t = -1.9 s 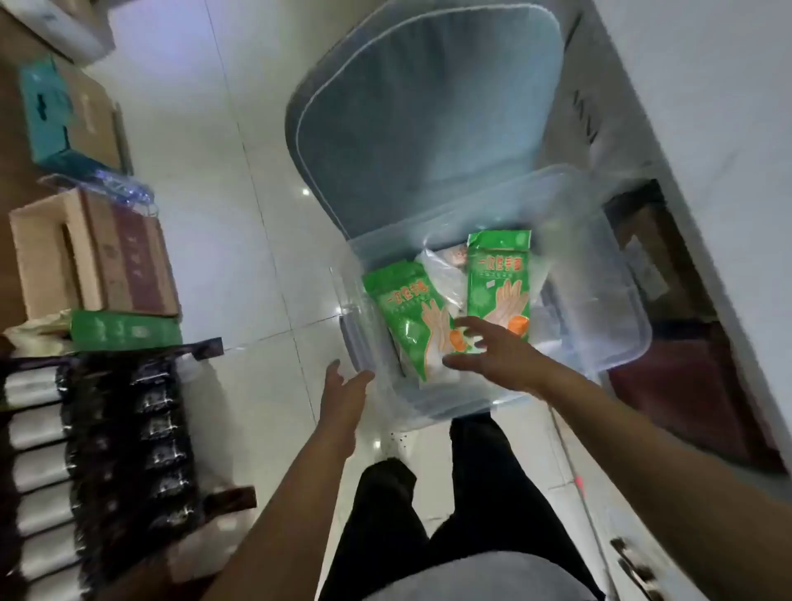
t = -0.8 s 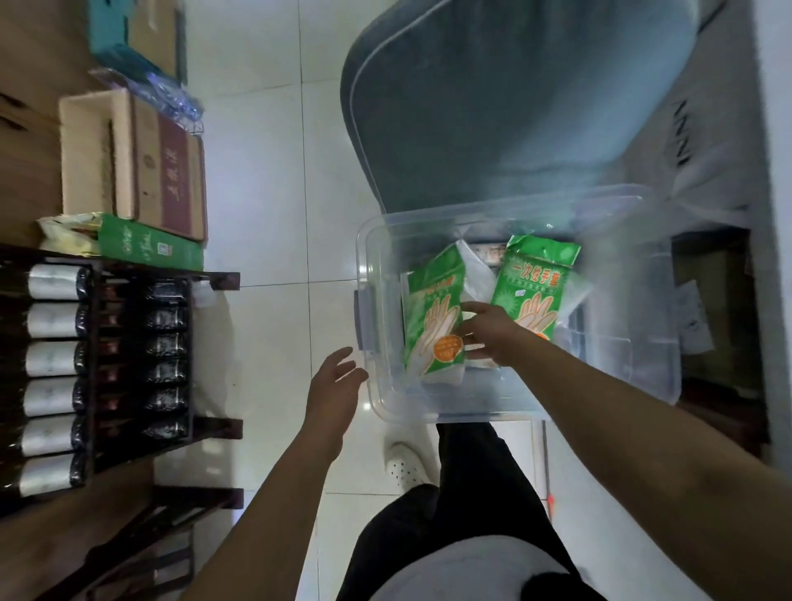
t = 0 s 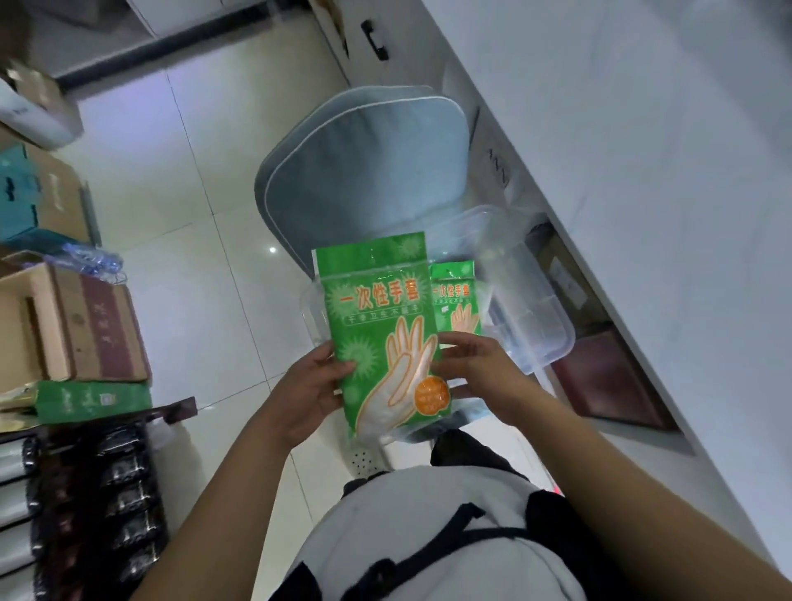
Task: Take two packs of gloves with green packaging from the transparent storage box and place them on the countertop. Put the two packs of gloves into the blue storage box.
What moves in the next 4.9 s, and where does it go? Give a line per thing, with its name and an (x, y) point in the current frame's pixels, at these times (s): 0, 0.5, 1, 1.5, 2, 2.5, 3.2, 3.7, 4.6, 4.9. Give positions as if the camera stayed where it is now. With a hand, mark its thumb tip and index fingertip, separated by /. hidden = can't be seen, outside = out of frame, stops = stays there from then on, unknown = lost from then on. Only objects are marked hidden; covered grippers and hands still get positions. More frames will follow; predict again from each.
green pack of disposable gloves: (384, 335) (365, 342) (367, 340) (361, 344) (395, 296) (536, 370) outside outside outside outside
green pack of disposable gloves: (455, 297) (452, 310) (452, 310) (454, 307) (536, 349) outside outside hidden hidden hidden
left hand: (356, 368)/(365, 342) (359, 364)/(354, 345) (365, 362)/(360, 344) (358, 377)/(356, 350) (370, 338)/(371, 300) (493, 396)/(502, 342) outside/(765, 345) outside outside outside
right hand: (435, 371)/(426, 348) (467, 326)/(479, 332) (462, 333)/(473, 321) (464, 322)/(459, 316) (558, 384)/(547, 364) outside outside outside outside outside

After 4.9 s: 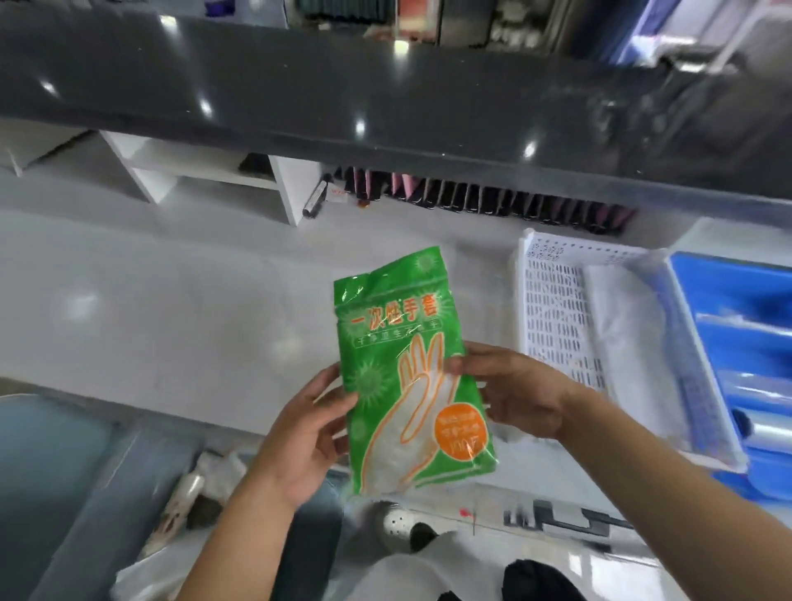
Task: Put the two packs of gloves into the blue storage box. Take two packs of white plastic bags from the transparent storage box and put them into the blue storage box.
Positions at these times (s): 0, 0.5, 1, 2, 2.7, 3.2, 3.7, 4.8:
green pack of disposable gloves: (411, 372) (589, 488) outside outside (761, 303) (774, 282) (777, 282) hidden
left hand: (362, 402)/(365, 365) (510, 504)/(516, 442) outside/(783, 470) (719, 384)/(715, 357) (720, 378)/(693, 330) (708, 382)/(686, 333) (695, 384)/(688, 334) outside
right hand: (449, 372)/(429, 360) (654, 531)/(623, 501) outside outside outside/(775, 280) (777, 309)/(771, 272) (770, 313)/(756, 277) outside

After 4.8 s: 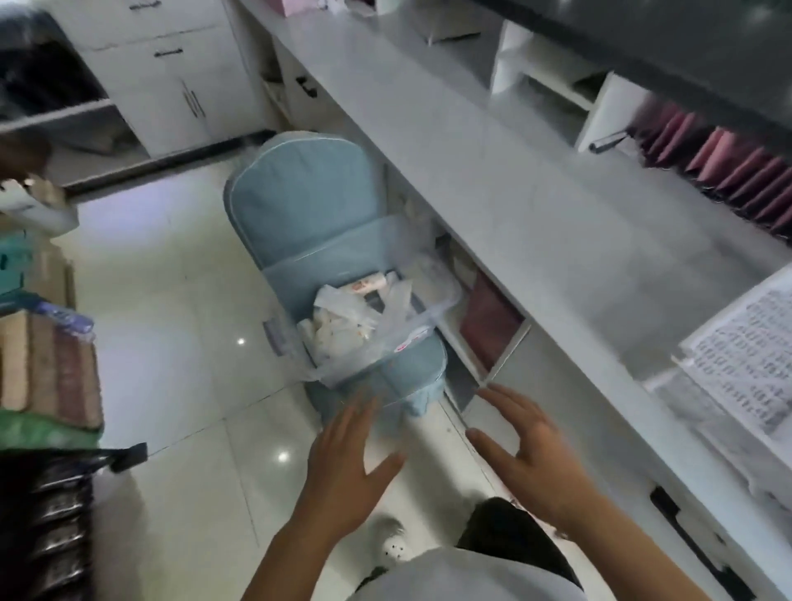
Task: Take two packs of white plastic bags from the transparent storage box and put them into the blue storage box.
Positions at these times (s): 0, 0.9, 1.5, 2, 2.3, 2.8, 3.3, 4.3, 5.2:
pack of white plastic bags: (396, 306) (396, 306) (394, 309) (388, 292) (352, 287) (318, 302) (317, 310) (271, 269) (310, 307)
pack of white plastic bags: (346, 306) (346, 306) (346, 306) (346, 306) (346, 306) (346, 306) (347, 306) (311, 233) hidden
left hand: (400, 448)/(372, 392) (313, 302)/(296, 288) (361, 353)/(362, 347) (350, 320)/(350, 311) (336, 288)/(335, 285) (309, 297)/(309, 298) (312, 312)/(306, 310) (260, 275)/(258, 259) (308, 306)/(326, 276)
right hand: (466, 431)/(469, 388) (355, 282)/(360, 281) (393, 304)/(411, 309) (394, 293)/(393, 288) (361, 286)/(358, 283) (341, 285)/(341, 287) (354, 302)/(358, 303) (320, 235)/(323, 238) (306, 303)/(321, 281)

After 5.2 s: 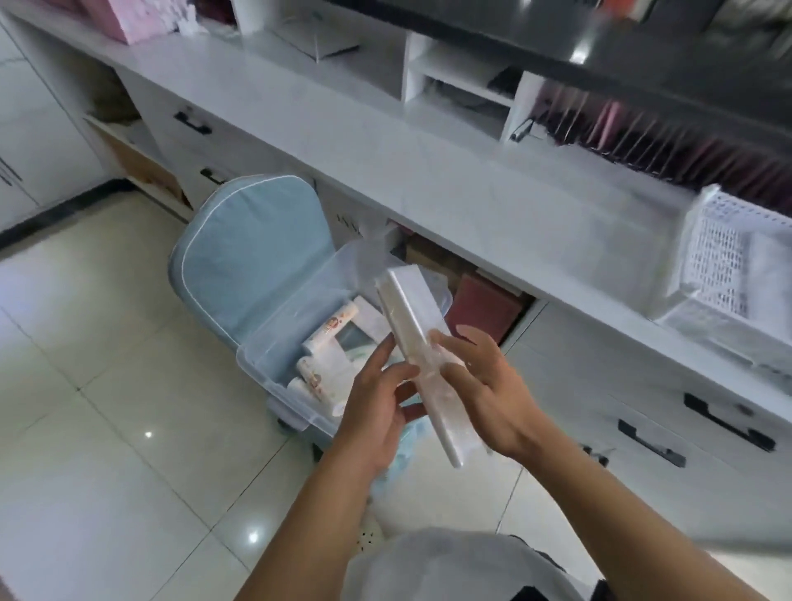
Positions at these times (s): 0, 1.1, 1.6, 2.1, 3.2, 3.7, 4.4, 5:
pack of white plastic bags: (427, 366) outside outside outside outside outside outside hidden
left hand: (422, 365)/(412, 326) outside outside outside outside outside outside (600, 431)/(555, 388)
right hand: (444, 364)/(427, 334) outside outside outside outside outside outside (691, 407)/(661, 365)

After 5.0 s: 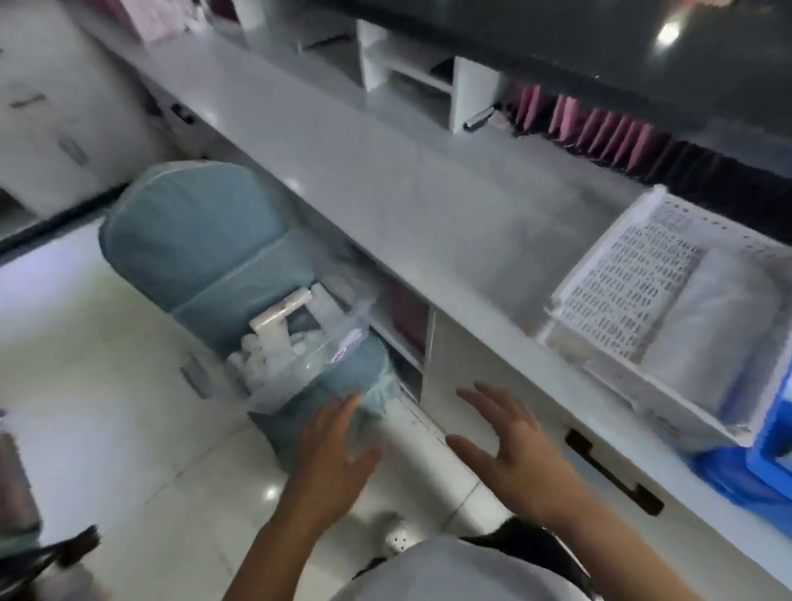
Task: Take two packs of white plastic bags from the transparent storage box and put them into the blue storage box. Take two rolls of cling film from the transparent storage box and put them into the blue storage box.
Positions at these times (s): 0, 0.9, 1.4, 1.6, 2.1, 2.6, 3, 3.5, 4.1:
roll of cling film: hidden (218, 315) (234, 320) (241, 329) (236, 336) (220, 319) (225, 321) (207, 295) (164, 263)
roll of cling film: (281, 310) (281, 310) (281, 310) (281, 310) (281, 310) (281, 310) (282, 306) (285, 304) (260, 262)
left hand: (377, 445)/(354, 393) (188, 369)/(156, 367) (260, 345)/(246, 343) (267, 350)/(244, 343) (253, 344)/(236, 342) (237, 337)/(215, 332) (242, 337)/(220, 337) (225, 313)/(203, 308) (182, 276)/(166, 252)
right hand: (445, 434)/(451, 384) (269, 312)/(278, 303) (306, 336)/(321, 335) (308, 336)/(323, 339) (310, 340)/(324, 337) (284, 297)/(294, 309) (277, 300)/(278, 300) (277, 295)/(284, 297) (247, 259)/(258, 233)

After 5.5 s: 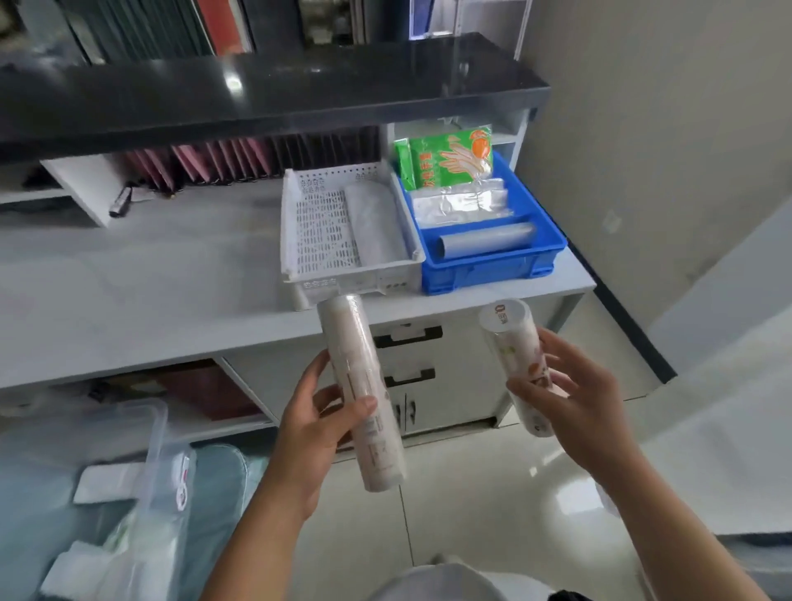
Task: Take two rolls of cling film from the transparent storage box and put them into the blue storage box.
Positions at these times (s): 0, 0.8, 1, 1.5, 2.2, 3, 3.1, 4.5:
roll of cling film: (361, 392) (419, 217) (404, 206) (399, 204) (463, 194) (508, 231) (508, 231) hidden
roll of cling film: (522, 367) (542, 222) (505, 227) (484, 257) (492, 250) (505, 252) (505, 252) hidden
left hand: (377, 405)/(341, 348) (429, 219)/(405, 194) (412, 208)/(390, 187) (408, 209)/(385, 187) (464, 212)/(459, 159) (497, 243)/(515, 216) (497, 243)/(515, 217) (293, 484)/(236, 467)
right hand: (510, 386)/(527, 330) (546, 238)/(534, 195) (514, 232)/(491, 200) (492, 252)/(467, 240) (505, 239)/(495, 243) (569, 228)/(557, 205) (569, 227)/(557, 205) (330, 393)/(295, 357)

